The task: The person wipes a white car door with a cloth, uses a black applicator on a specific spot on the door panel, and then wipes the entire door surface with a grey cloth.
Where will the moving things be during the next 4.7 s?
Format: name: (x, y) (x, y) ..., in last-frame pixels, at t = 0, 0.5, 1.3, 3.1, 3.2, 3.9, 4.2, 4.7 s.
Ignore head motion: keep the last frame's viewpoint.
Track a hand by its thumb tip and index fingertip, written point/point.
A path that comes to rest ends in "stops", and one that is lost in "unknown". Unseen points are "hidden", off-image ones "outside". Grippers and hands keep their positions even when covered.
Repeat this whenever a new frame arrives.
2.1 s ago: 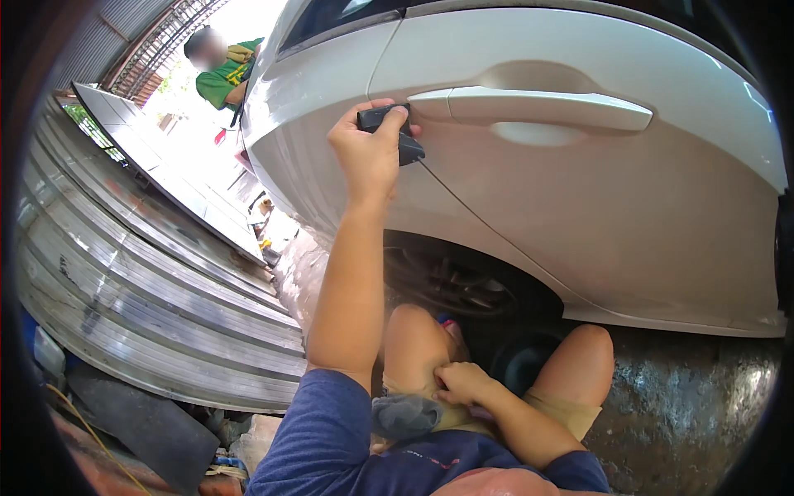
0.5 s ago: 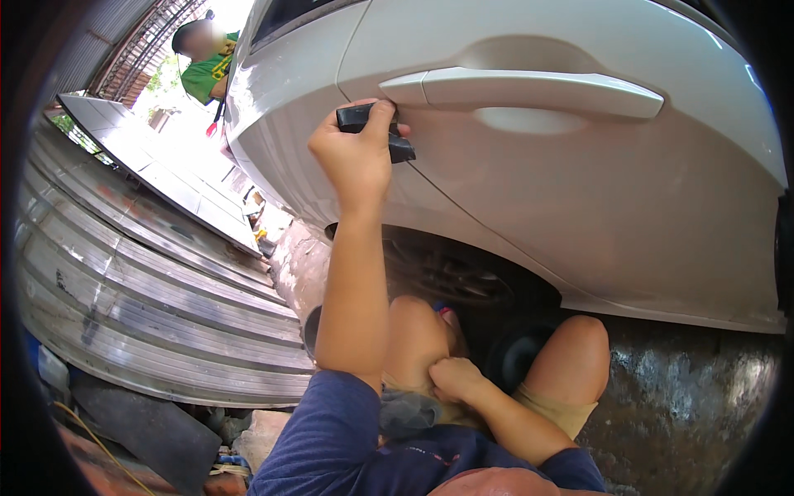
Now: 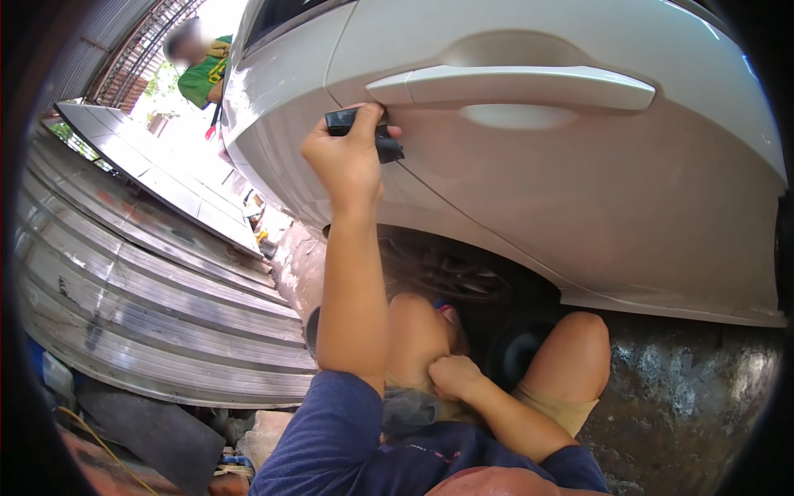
black folded applicator pad: (366, 130) (371, 132) (424, 143) (409, 224) (408, 219) (438, 137) (432, 131) (425, 126)
left hand: (375, 104)/(370, 108) (379, 105)/(374, 110) (436, 113)/(429, 118) (407, 215)/(402, 209) (401, 207)/(396, 198) (380, 187)/(385, 185) (378, 187)/(386, 192) (379, 187)/(386, 193)
right hand: (438, 389)/(442, 382) (438, 390)/(441, 384) (437, 391)/(438, 384) (394, 220)/(403, 206) (404, 212)/(406, 201) (458, 137)/(418, 112) (451, 131)/(411, 107) (431, 117)/(412, 107)

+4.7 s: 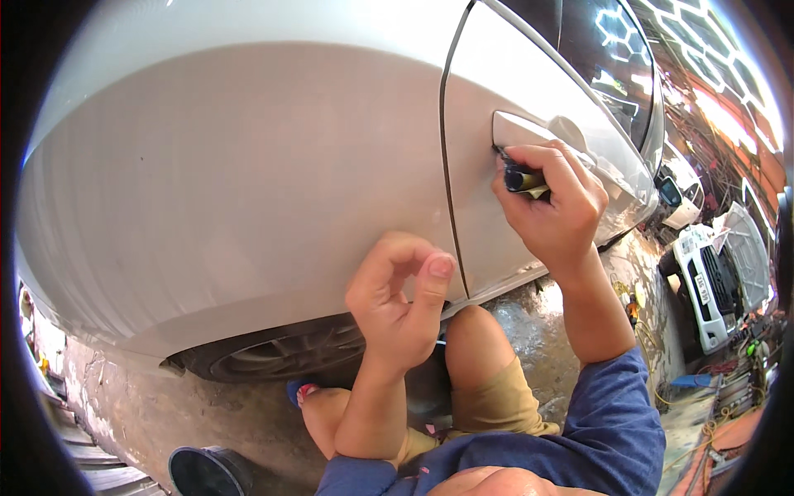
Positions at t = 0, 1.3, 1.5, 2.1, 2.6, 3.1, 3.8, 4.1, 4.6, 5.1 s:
black folded applicator pad: (522, 179) (528, 170) (538, 188) (528, 262) (527, 277) (521, 273) (531, 273) (535, 291) (520, 268) (530, 197)
left hand: (437, 253)/(434, 261) (440, 256)/(438, 263) (445, 254)/(443, 255) (491, 268)/(479, 244) (504, 291)/(500, 273) (498, 279)/(503, 270) (513, 288)/(505, 278) (514, 299)/(506, 299) (477, 257)/(474, 243) (438, 246)/(422, 228)
right hand: (506, 167)/(517, 155) (498, 166)/(525, 163) (509, 175)/(532, 176) (523, 261)/(514, 242) (534, 258)/(545, 222) (522, 283)/(513, 251) (531, 286)/(544, 223) (525, 301)/(516, 270) (494, 263)/(494, 244) (516, 187)/(524, 164)

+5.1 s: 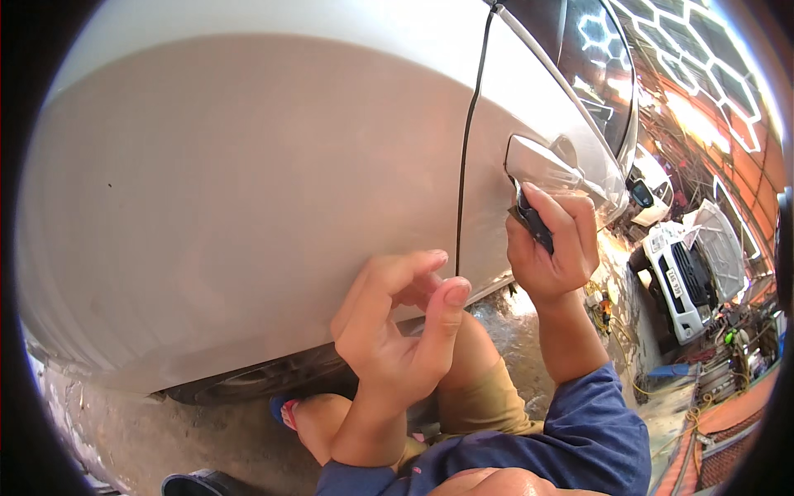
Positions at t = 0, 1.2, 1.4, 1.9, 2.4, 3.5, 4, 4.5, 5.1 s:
black folded applicator pad: (532, 219) (532, 208) (531, 206) (531, 206) (534, 206) (536, 203) (536, 203) (538, 194) (532, 193)
left hand: (451, 277)/(433, 257) (466, 280)/(447, 265) (464, 279)/(445, 265) (466, 280)/(446, 265) (457, 284)/(444, 267) stops
right hand: (516, 208)/(530, 187) (509, 186)/(523, 175) (510, 185)/(523, 172) (511, 181)/(519, 173) (514, 182)/(523, 170) (513, 180)/(525, 170) (507, 171)/(523, 168) (508, 159)/(523, 158) (506, 171)/(524, 176)

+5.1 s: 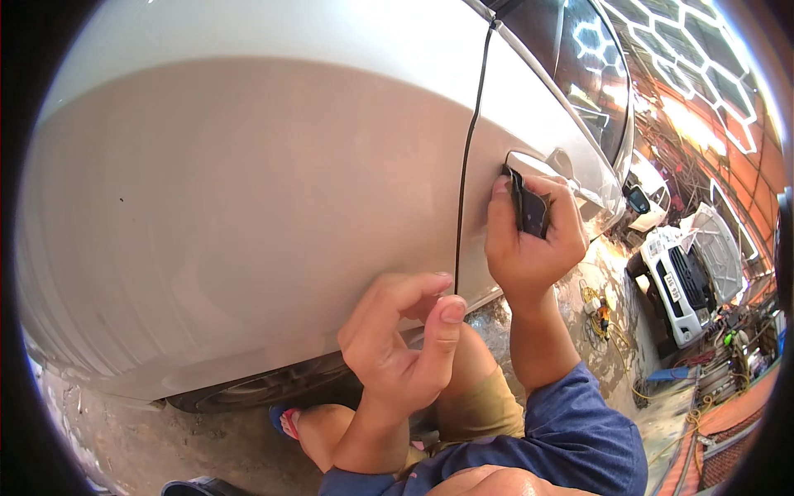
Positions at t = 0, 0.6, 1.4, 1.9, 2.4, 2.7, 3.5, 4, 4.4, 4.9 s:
black folded applicator pad: (528, 205) (539, 192) (539, 196) (538, 196) (538, 194) (529, 209) (534, 200) (539, 191) (533, 202) (536, 215)
right hand: (504, 183)/(520, 188) (508, 182)/(523, 179) (507, 184)/(523, 182) (507, 188)/(521, 181) (508, 179)/(524, 191) (512, 195)/(525, 197) (502, 199)/(525, 194) (504, 193)/(528, 196) (503, 196)/(521, 191) (521, 207)/(534, 204)

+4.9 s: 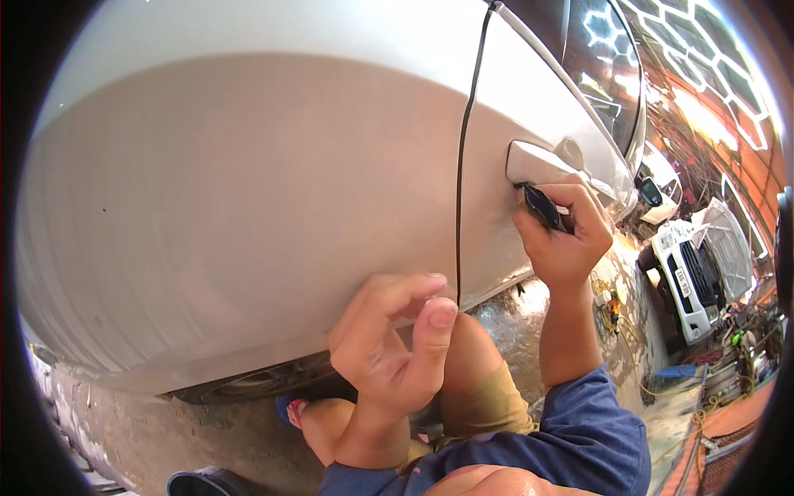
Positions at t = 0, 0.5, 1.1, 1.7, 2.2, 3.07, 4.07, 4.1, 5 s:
black folded applicator pad: (543, 208) (555, 277) hidden hidden hidden hidden hidden hidden hidden
grey cloth: hidden hidden outside (405, 278) (449, 289) (491, 254) (444, 275) (451, 281) (439, 250)
left hand: (434, 297)/(431, 281) (389, 335)/(374, 326) outside (447, 228)/(425, 199) (477, 225)/(480, 193) (483, 233)/(497, 206) (443, 270)/(427, 259) (457, 276)/(450, 263) (462, 251)/(473, 201)
right hand: (527, 200)/(541, 197) (532, 265)/(548, 261) (411, 410)/(410, 387) (409, 403)/(405, 386) (398, 423)/(390, 402) (398, 413)/(392, 395) (404, 420)/(396, 404) (405, 420)/(396, 404) (396, 426)/(391, 415)

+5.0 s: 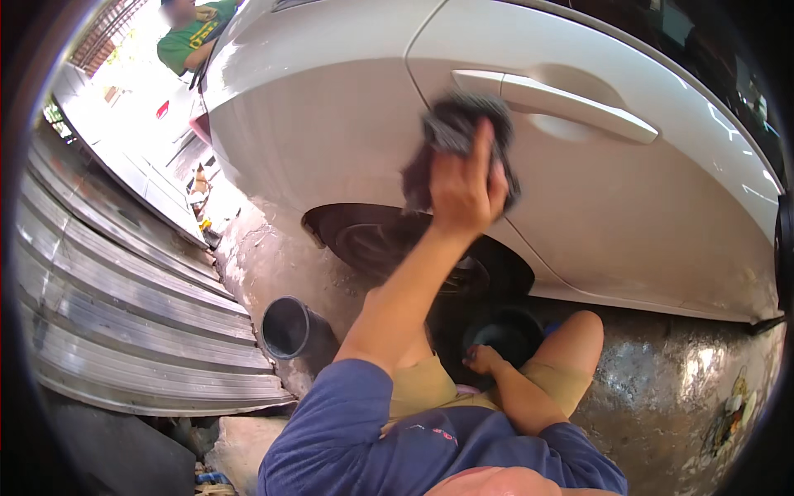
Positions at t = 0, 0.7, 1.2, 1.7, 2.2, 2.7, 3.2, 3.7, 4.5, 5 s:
grey cloth: (459, 155) (498, 162) (430, 286) (428, 150) (429, 151) (412, 217) (439, 181) (453, 186) (469, 193) (445, 169)
left hand: (497, 170)/(483, 124) (532, 180)/(544, 156) (385, 242)/(384, 214) (410, 126)/(415, 106) (461, 101)/(451, 93) (400, 106)/(395, 106) (435, 83)/(422, 83) (446, 86)/(441, 79) (441, 88)/(441, 79) (434, 68)/(437, 57)
right hand: (463, 363)/(470, 354) (472, 351)/(479, 341) (537, 313)/(538, 310) (507, 89)/(535, 73) (520, 116)/(541, 103) (463, 204)/(471, 192) (459, 307)/(463, 300) (461, 309)/(464, 304) (462, 312)/(466, 307) (474, 317)/(479, 310)

